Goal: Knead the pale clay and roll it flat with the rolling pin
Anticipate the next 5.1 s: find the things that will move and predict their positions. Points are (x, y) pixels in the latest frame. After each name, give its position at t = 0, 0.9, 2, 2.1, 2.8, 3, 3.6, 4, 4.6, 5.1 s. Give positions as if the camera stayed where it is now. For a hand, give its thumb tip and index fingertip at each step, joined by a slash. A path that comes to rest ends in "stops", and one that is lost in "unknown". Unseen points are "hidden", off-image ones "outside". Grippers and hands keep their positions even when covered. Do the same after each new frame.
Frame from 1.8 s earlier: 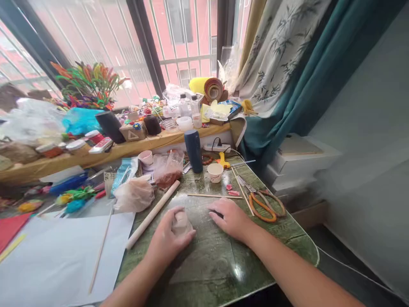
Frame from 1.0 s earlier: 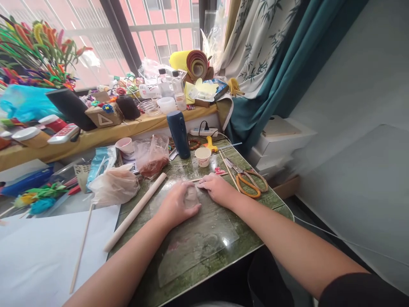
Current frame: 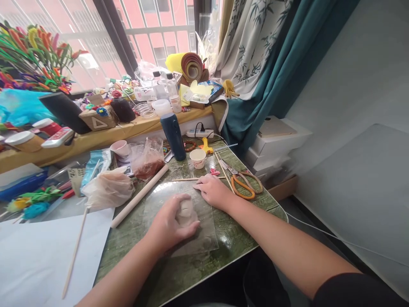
pale clay lump: (186, 213) (162, 232) (171, 220) (171, 219) (171, 217) (185, 207) (173, 198) (175, 197) (180, 198) (165, 200)
left hand: (195, 219)/(190, 197) (170, 241)/(164, 218) (170, 205)/(180, 206) (170, 203)/(179, 205) (170, 209)/(182, 208) (160, 206)/(178, 205) (154, 195)/(159, 196) (160, 199)/(167, 196) (168, 211)/(176, 213) (154, 194)/(160, 199)
right hand: (201, 191)/(192, 191) (197, 195)/(191, 190) (167, 223)/(167, 206) (165, 220)/(167, 207) (166, 221)/(170, 206) (183, 206)/(187, 193) (168, 206)/(168, 192) (171, 213)/(178, 177) (175, 203)/(184, 183) (165, 208)/(163, 194)

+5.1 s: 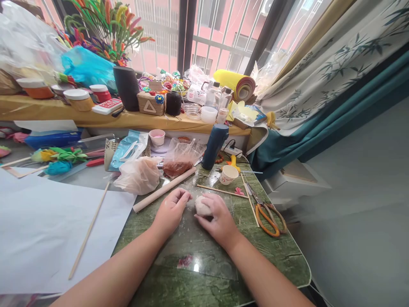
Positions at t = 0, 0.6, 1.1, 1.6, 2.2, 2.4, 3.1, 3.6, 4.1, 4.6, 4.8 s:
pale clay lump: (205, 206) (207, 205) (220, 192) (205, 208) (205, 215) (221, 197) (205, 206) (214, 210) (211, 217) (209, 223) (207, 224)
left hand: (190, 194)/(192, 200) (199, 203)/(203, 203) (185, 190)/(188, 193) (194, 202)/(196, 200) (199, 223)/(209, 200) (205, 220)/(193, 183) (203, 218)/(202, 195) (205, 222)/(200, 192) (192, 199)/(192, 191) (206, 225)/(204, 213) (207, 236)/(206, 204)
right hand: (203, 214)/(207, 199) (200, 207)/(200, 196) (216, 196)/(216, 182) (217, 197)/(213, 189) (209, 197)/(204, 195) (218, 192)/(224, 183) (218, 199)/(209, 191) (212, 213)/(211, 195) unknown

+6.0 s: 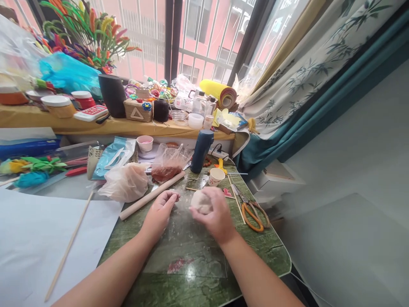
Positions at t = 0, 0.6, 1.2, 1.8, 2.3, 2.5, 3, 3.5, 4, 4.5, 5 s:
pale clay lump: (202, 203) (196, 209) (198, 216) (193, 210) (193, 222) (201, 204) (192, 209) (195, 220) (193, 207) (190, 208) (192, 218)
left hand: (178, 194)/(180, 196) (186, 204)/(187, 200) (192, 221)/(195, 203) (179, 198)/(181, 197) (183, 201)/(186, 202) (179, 196)/(182, 199) (184, 204)/(186, 201) (193, 239)/(199, 205) (179, 197)/(181, 194) (182, 199)/(185, 197) (192, 220)/(193, 205)
right hand: (194, 207)/(201, 191) (191, 211)/(195, 193) (193, 216)/(193, 202) (186, 212)/(187, 203) (188, 229)/(189, 206) (194, 212)/(198, 192) (188, 213)/(194, 191) (197, 212)/(196, 206) (187, 210)/(191, 199) (184, 215)/(187, 204) (195, 221)/(196, 202)

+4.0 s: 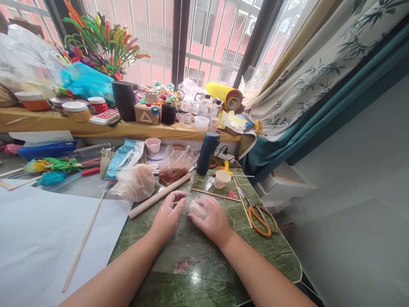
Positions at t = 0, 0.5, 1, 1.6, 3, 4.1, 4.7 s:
pale clay lump: (198, 210) (196, 211) (198, 220) (212, 200) (198, 215) stops
thin wooden stick: (217, 195) (217, 195) (217, 195) (217, 195) (218, 189) (250, 169) (257, 176)
left hand: (184, 199)/(187, 196) (188, 201)/(190, 200) (198, 222)/(198, 207) (192, 207)/(191, 197) (200, 231)/(199, 208) stops
right hand: (193, 212)/(197, 202) (189, 218)/(193, 206) (200, 223)/(201, 205) (203, 212)/(207, 187) (233, 194)/(231, 196) (265, 160)/(258, 165) (274, 172)/(270, 175)

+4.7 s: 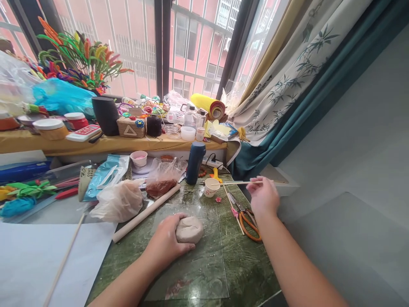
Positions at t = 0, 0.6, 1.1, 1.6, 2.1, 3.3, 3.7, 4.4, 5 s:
thin wooden stick: (243, 182) (214, 221) (216, 221) (214, 222) (216, 219) (216, 217) (246, 184) (227, 176) (239, 208)
left hand: (190, 248)/(187, 219) (191, 234)/(189, 219) (187, 224)/(191, 220) (189, 223)/(191, 219) (187, 226)/(190, 219) (190, 230)/(190, 220) (191, 247)/(189, 221) stops
right hand: (258, 177)/(255, 180) (236, 211)/(233, 212) (235, 212)/(231, 215) (230, 213)/(229, 216) (229, 211)/(226, 211) (229, 209)/(227, 211) (257, 180)/(254, 181) (226, 171)/(226, 173) (253, 203)/(249, 202)

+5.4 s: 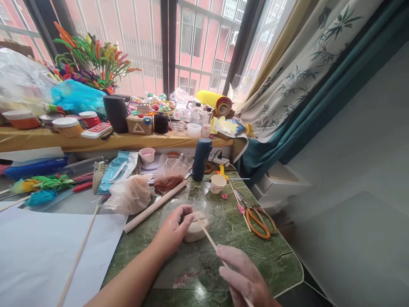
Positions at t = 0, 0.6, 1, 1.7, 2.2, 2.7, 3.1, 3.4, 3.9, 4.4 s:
thin wooden stick: (220, 256) (212, 262) (210, 263) (249, 209) (241, 172) (242, 174) (220, 212) (221, 214) (223, 215) (226, 232)
left hand: (193, 217)/(194, 211) (200, 216)/(198, 210) (198, 217)/(198, 212) (199, 238)/(196, 210) (197, 242)/(197, 217) (197, 240)/(197, 217) (197, 241)/(197, 216) (199, 240)/(198, 216) (199, 238)/(197, 217) (195, 248)/(193, 207)
right hand: (230, 288)/(223, 276) (210, 292)/(201, 272) (211, 281)/(202, 280) (248, 206)/(240, 203) (231, 170)/(231, 173) (238, 168)/(237, 170) (229, 201)/(227, 203) (225, 201)/(222, 204) (232, 208)/(232, 210) (212, 220)/(213, 206)

